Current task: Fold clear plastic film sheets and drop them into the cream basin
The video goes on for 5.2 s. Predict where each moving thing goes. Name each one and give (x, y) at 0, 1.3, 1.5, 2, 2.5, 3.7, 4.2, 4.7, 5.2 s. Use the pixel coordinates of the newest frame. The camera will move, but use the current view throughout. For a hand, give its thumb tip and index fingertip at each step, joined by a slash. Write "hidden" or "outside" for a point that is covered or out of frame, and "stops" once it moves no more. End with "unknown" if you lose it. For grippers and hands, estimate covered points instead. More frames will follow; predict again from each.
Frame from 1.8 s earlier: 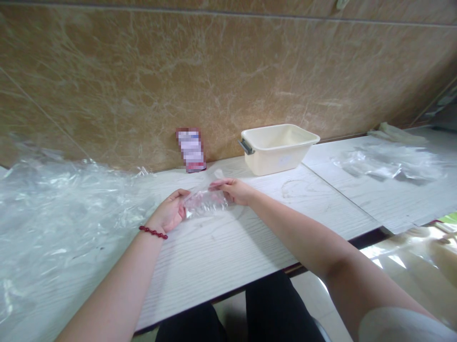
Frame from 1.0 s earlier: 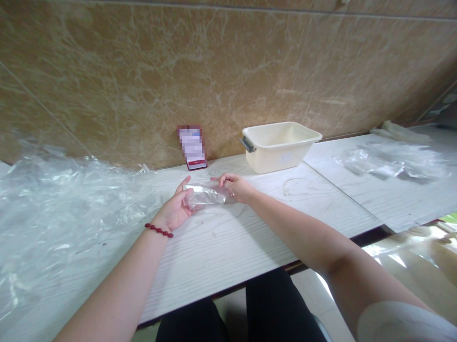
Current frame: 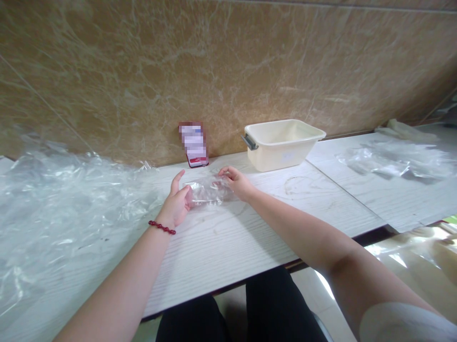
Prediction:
clear plastic film sheet: (208, 192) (205, 184) (205, 184) (206, 186) (204, 184) (206, 175) (210, 176) (207, 184) (205, 191)
left hand: (192, 188)/(187, 174) (196, 190)/(194, 176) (197, 193)/(196, 176) (197, 194)/(195, 176) (197, 194)/(195, 174) (204, 190)/(190, 170) (208, 192)/(194, 170) (193, 184)/(187, 170) (201, 188)/(187, 169)
right hand: (220, 177)/(221, 174) (216, 182)/(218, 181) (217, 183)/(218, 180) (218, 183)/(221, 177) (218, 178)/(219, 176) (215, 176)/(209, 186) (214, 176)/(214, 181) (215, 176)/(215, 182) (212, 182)/(216, 183)

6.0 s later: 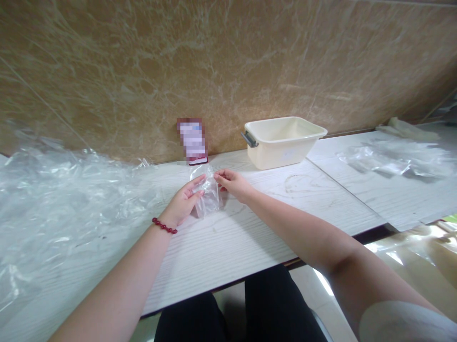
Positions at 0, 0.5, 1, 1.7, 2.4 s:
clear plastic film sheet: (205, 192) (208, 193) (208, 191) (215, 197) (214, 181)
left hand: (207, 191)/(206, 175) (203, 186)/(204, 175) (202, 186)/(198, 169) (214, 198)/(205, 172) (208, 191)/(199, 169)

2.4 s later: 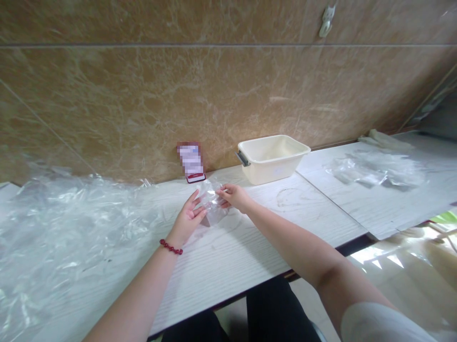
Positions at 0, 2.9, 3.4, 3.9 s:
left hand: (207, 210)/(198, 190) (203, 206)/(200, 196) (203, 206)/(202, 198) (203, 207)/(203, 200)

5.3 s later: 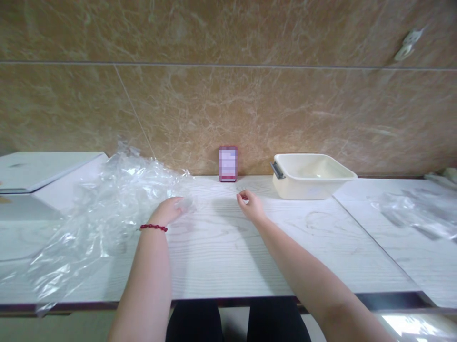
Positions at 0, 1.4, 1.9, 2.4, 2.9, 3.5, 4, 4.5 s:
clear plastic film sheet: (206, 198) (218, 208) (224, 211) (223, 204) (224, 213) (243, 199) (233, 191) (233, 214)
left hand: (181, 208)/(184, 199) (209, 192)/(213, 199) (213, 205)/(216, 202) (209, 205)/(209, 198) (201, 198)/(204, 189) (223, 163)/(226, 168) (223, 197)/(218, 171) (225, 239)/(216, 218)
right hand: (239, 196)/(239, 199) (235, 197)/(236, 197) (241, 193)/(242, 197) (242, 196)/(239, 196) (248, 201)/(245, 200) (252, 159)/(250, 164) (259, 199)/(247, 189) (247, 245)/(238, 234)

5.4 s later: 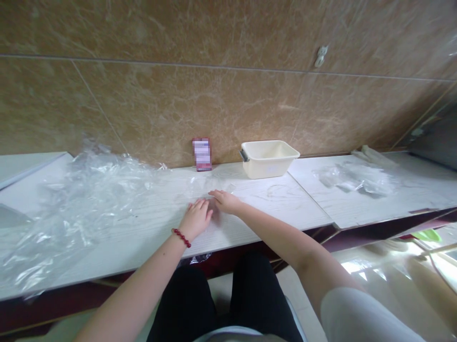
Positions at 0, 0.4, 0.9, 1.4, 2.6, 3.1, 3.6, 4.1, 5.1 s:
clear plastic film sheet: (208, 195) (206, 194) (206, 192) (203, 192) (203, 195) (202, 197) (202, 200) stops
left hand: (209, 211)/(208, 201) (211, 218)/(206, 204) (203, 202)/(201, 191) (198, 191)/(197, 183) (180, 193)/(179, 194) (194, 195)/(193, 197) (189, 195)/(190, 195) (189, 206)/(190, 196) (189, 212)/(191, 199)
right hand: (213, 200)/(208, 194) (211, 194)/(213, 183) (210, 181)/(214, 172) (203, 188)/(203, 182) (194, 204)/(192, 201) (199, 199)/(195, 186) (204, 198)/(199, 200) (207, 196)/(201, 199) (203, 206)/(201, 199)

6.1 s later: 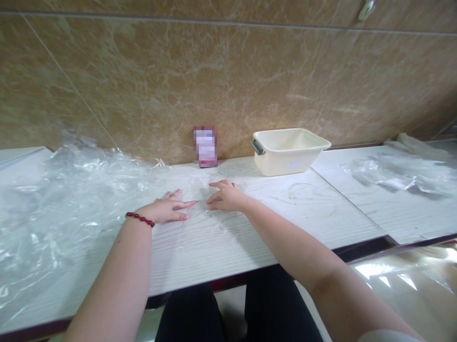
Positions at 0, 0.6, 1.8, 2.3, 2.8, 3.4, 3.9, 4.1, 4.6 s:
clear plastic film sheet: (206, 207) (214, 203) (216, 202) (218, 199) (224, 201) (228, 203) (228, 208) stops
left hand: (188, 217)/(190, 202) (201, 199)/(201, 188) (210, 199)/(214, 190) (210, 194)/(212, 185) (220, 181)/(218, 177) (220, 189)/(223, 184) (221, 194)/(221, 188) (219, 193)/(218, 188) (217, 197)/(218, 192)
right hand: (210, 208)/(208, 202) (247, 180)/(250, 178) (244, 182)/(242, 175) (237, 179)/(235, 173) (229, 180)/(230, 176) (231, 181)/(229, 180) (236, 201)/(230, 193) (236, 204)/(230, 193) (238, 205)/(231, 193)

